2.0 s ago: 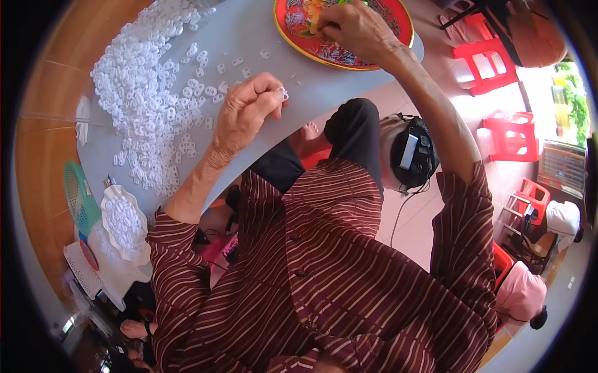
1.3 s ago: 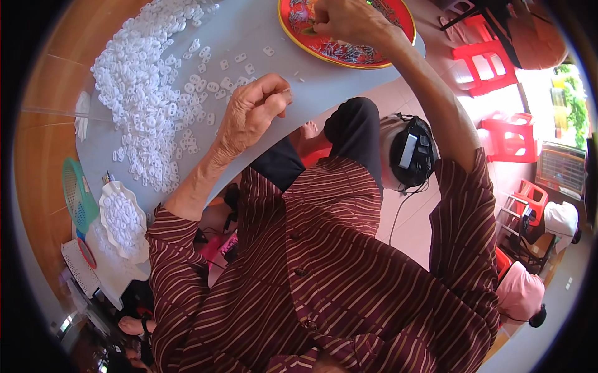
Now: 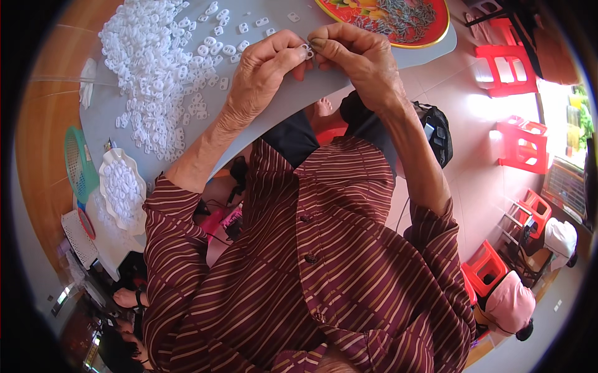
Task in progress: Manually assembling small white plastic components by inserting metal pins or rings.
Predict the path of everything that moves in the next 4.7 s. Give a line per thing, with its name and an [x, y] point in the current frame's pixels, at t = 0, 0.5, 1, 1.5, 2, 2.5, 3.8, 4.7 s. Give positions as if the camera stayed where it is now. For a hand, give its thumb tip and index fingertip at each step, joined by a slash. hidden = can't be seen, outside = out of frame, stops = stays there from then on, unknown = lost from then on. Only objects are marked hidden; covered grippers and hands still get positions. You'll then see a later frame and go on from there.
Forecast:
left hand: [301, 50]/[307, 60] [298, 49]/[302, 61] [300, 52]/[304, 61] [307, 57]/[307, 62] [309, 58]/[308, 60] [310, 61]/[309, 64] [258, 22]/[262, 20] [207, 39]/[203, 35]
right hand: [319, 43]/[311, 40] [320, 50]/[316, 31] [320, 51]/[318, 33] [318, 48]/[317, 51] [321, 46]/[318, 50] [321, 49]/[318, 53] [322, 47]/[321, 48] [315, 51]/[314, 48]

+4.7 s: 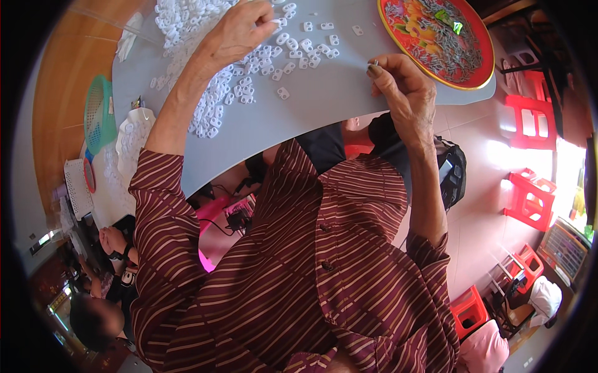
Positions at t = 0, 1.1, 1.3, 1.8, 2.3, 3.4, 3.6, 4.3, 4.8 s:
small white plastic piece: hidden hidden hidden hidden [362, 63] [361, 72] [360, 77] [366, 71] hidden
white oval plastic cover: [278, 23] [360, 47] [362, 47] [368, 53] [364, 55] [362, 68] [361, 73] [369, 65] hidden
left hand: [269, 26]/[265, 22] [353, 45]/[355, 49] [355, 44]/[354, 47] [367, 55]/[357, 62] [356, 48]/[351, 53] [357, 59]/[352, 57] [354, 62]/[351, 61] [355, 68]/[349, 74] [351, 51]/[345, 67]
right hand: [374, 69]/[373, 66] [366, 66]/[374, 44] [366, 68]/[374, 42] [369, 65]/[375, 44] [355, 72]/[366, 48] [355, 78]/[365, 65] [355, 81]/[363, 71] [373, 64]/[373, 58] outside

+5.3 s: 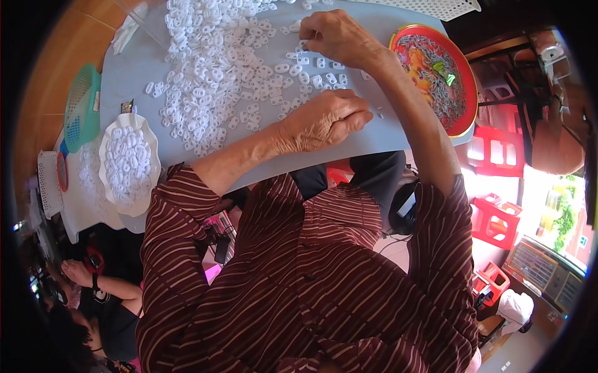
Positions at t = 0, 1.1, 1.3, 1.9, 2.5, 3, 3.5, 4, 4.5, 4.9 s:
small white plastic piece: hidden hidden hidden hidden [370, 77] [371, 107] [378, 130] [377, 137] stops
left hand: [365, 119]/[361, 118] [365, 120]/[360, 116] [364, 119]/[359, 117] [361, 92]/[356, 102] [369, 75]/[370, 75] [367, 99]/[369, 103] [376, 127]/[372, 129] [376, 136]/[371, 133] stops
right hand: [310, 41]/[305, 34] [315, 51]/[306, 43] [305, 49]/[295, 40] [364, 48]/[359, 37] [378, 84]/[376, 75] [422, 85]/[421, 77] [440, 85]/[436, 76] [411, 83]/[410, 78] [416, 83]/[419, 75] [414, 82]/[416, 72]

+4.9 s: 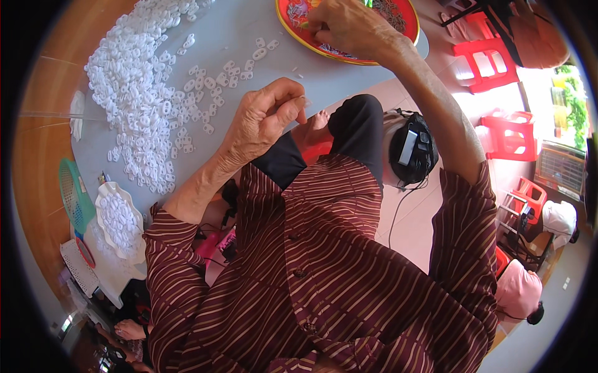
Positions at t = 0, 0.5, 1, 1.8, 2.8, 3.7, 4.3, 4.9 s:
small white plastic piece: [306, 101] [306, 98] [296, 85] [298, 90] [296, 90] [298, 86] [296, 83] hidden
left hand: [304, 103]/[302, 101] [302, 100]/[301, 100] [287, 85]/[292, 88] [291, 90]/[294, 90] [289, 89]/[292, 89] [291, 90]/[300, 90] [286, 87]/[293, 81] [256, 50]/[256, 45]
right hand: [319, 25]/[318, 15] [303, 18]/[312, 6] [312, 81]/[307, 72] [302, 78]/[308, 64] [303, 79]/[309, 68] [307, 86]/[306, 82] [304, 81]/[303, 78] [300, 81]/[300, 77]

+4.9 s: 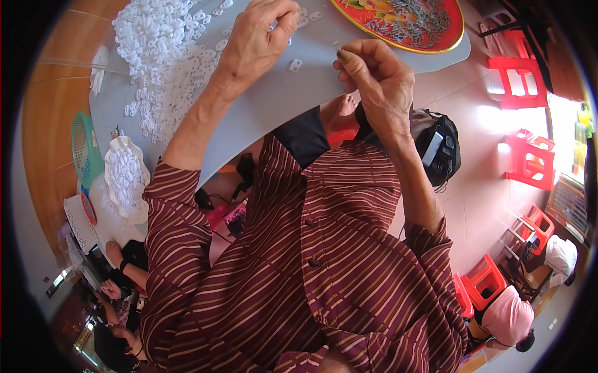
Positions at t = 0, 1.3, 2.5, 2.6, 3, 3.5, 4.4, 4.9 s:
white oval plastic cover: hidden [328, 31] [330, 32] [330, 33] [329, 34] [330, 41] [334, 41] [333, 46]
left hand: [299, 18]/[299, 13] [316, 27]/[320, 23] [323, 20]/[325, 25] [321, 21]/[322, 26] [320, 29]/[322, 23] [320, 34]/[322, 28] [329, 40]/[321, 44] [326, 39]/[320, 40]
right hand: [344, 54]/[343, 52] [334, 50]/[344, 29] [335, 44]/[340, 30] [334, 46]/[342, 26] [335, 54]/[345, 29] [336, 55]/[343, 31] [335, 52]/[345, 35] [324, 63]/[335, 41]

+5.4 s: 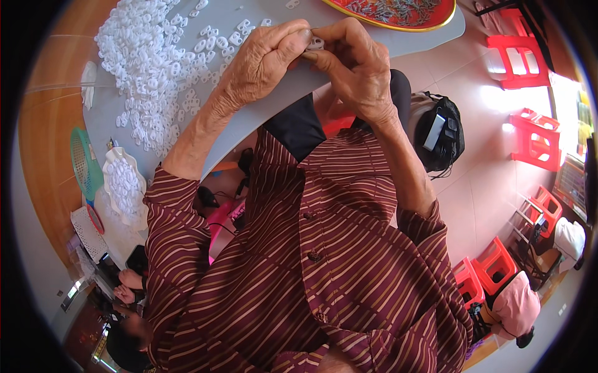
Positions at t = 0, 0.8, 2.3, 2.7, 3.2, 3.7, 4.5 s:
small white plastic piece: [316, 47] [308, 31] hidden hidden hidden hidden hidden
white oval plastic cover: [316, 42] [310, 27] hidden hidden hidden hidden hidden
left hand: [307, 37]/[305, 35] [301, 32]/[299, 40] [254, 19]/[255, 11] [244, 9]/[245, 5] outside outside/[256, 2] outside
right hand: [308, 54]/[319, 42] [313, 33]/[314, 25] outside outside outside outside [260, 31]/outside

